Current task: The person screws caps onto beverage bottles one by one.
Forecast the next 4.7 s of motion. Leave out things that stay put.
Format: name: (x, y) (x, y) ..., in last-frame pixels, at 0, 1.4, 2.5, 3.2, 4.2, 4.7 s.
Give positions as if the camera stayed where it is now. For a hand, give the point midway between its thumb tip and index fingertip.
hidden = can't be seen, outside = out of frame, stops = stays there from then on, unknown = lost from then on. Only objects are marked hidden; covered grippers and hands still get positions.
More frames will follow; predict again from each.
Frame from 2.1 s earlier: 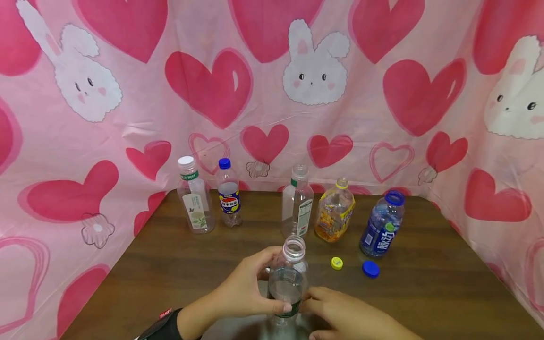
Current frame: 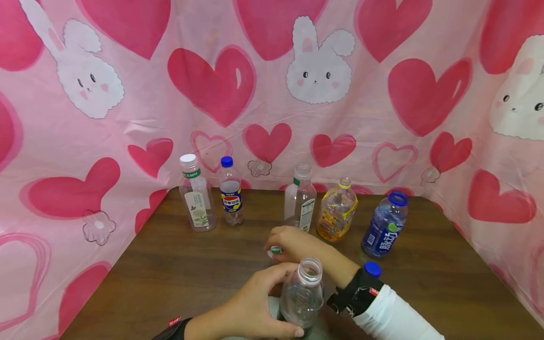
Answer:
clear water bottle with dark green label: (302, 300) (296, 299) (299, 300) (299, 293) (300, 293) (293, 283)
white cap with green logo: (275, 251) (308, 253) (312, 255) (313, 242) (314, 245) (302, 236)
left hand: (302, 304) (299, 291) (302, 294) (303, 285) (304, 282) (295, 272)
right hand: (266, 257) (300, 262) (305, 262) (302, 247) (304, 250) (309, 254)

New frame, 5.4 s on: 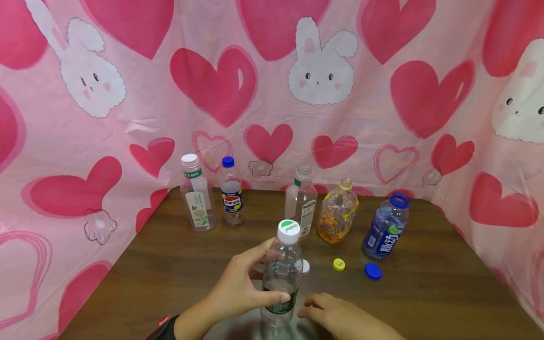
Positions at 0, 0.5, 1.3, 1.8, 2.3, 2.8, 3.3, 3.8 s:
clear water bottle with dark green label: (281, 279) (275, 251) (265, 199) (264, 197) stops
white cap with green logo: (288, 230) (280, 211) (266, 167) stops
left hand: (282, 266) (274, 244) (261, 192) (259, 189) (257, 191) (287, 194) (295, 199) (290, 202)

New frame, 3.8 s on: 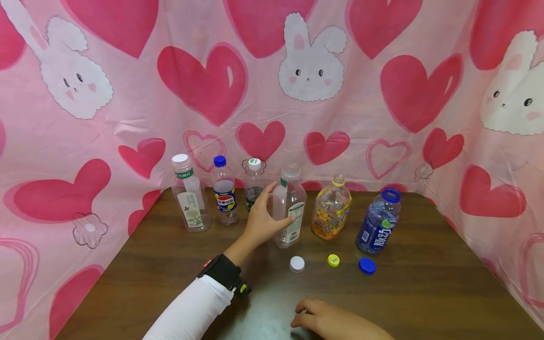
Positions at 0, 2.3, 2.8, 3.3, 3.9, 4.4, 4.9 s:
clear square bottle with white and green label: (288, 208) (290, 291) stops
plain white cap: (297, 263) hidden hidden hidden (307, 227) (304, 237) (303, 239)
left hand: (283, 200) (280, 284) stops

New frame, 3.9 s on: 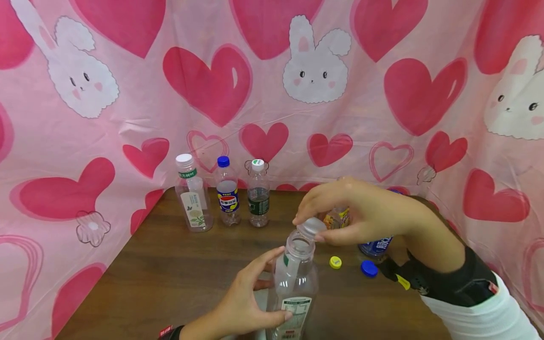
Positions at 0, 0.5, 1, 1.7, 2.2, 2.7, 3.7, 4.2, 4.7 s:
clear square bottle with white and green label: (293, 291) (293, 291) (295, 291) (294, 289) (296, 291) (296, 291) (294, 289) (293, 290) (281, 277)
plain white cap: (312, 228) (308, 238) (307, 240) (306, 238) (308, 239) (308, 240) (303, 239) (303, 240) (286, 223)
left hand: (284, 282) (285, 282) (286, 284) (286, 282) (287, 283) (287, 284) (287, 282) (285, 283) (273, 267)
right hand: (302, 235) (298, 250) (297, 246) (291, 245) (300, 250) (296, 248) (297, 243) (298, 244) (302, 286)

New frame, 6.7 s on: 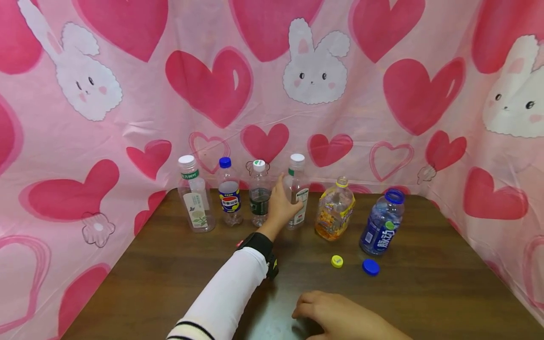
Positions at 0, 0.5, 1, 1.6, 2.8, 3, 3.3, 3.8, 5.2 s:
iced tea bottle with yellow label: (335, 211) (335, 211) (335, 211) (334, 211) (317, 225) (307, 239) (299, 259) (292, 274) (287, 281)
yellow cap: (337, 261) (337, 261) (337, 261) (337, 261) (337, 261) (337, 261) (337, 261) (337, 261) (326, 231)
left hand: (289, 188) (291, 192) (317, 206) (333, 195) (313, 214) (299, 229) (290, 251) (284, 266) (286, 269)
right hand: (295, 335) (297, 336) (299, 339) outside outside (303, 339) (305, 338) (322, 294) (320, 237)

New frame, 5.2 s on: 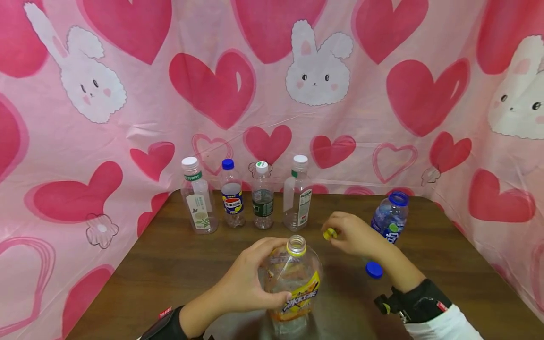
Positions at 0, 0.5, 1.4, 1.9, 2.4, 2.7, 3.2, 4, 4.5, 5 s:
yellow cap: (330, 233) (305, 226) (307, 240) (307, 237) (308, 242) (307, 244) (309, 248) stops
right hand: (323, 239) (301, 235) (300, 243) (298, 236) (298, 246) (297, 246) (303, 253) (305, 257) (307, 259) (303, 252)

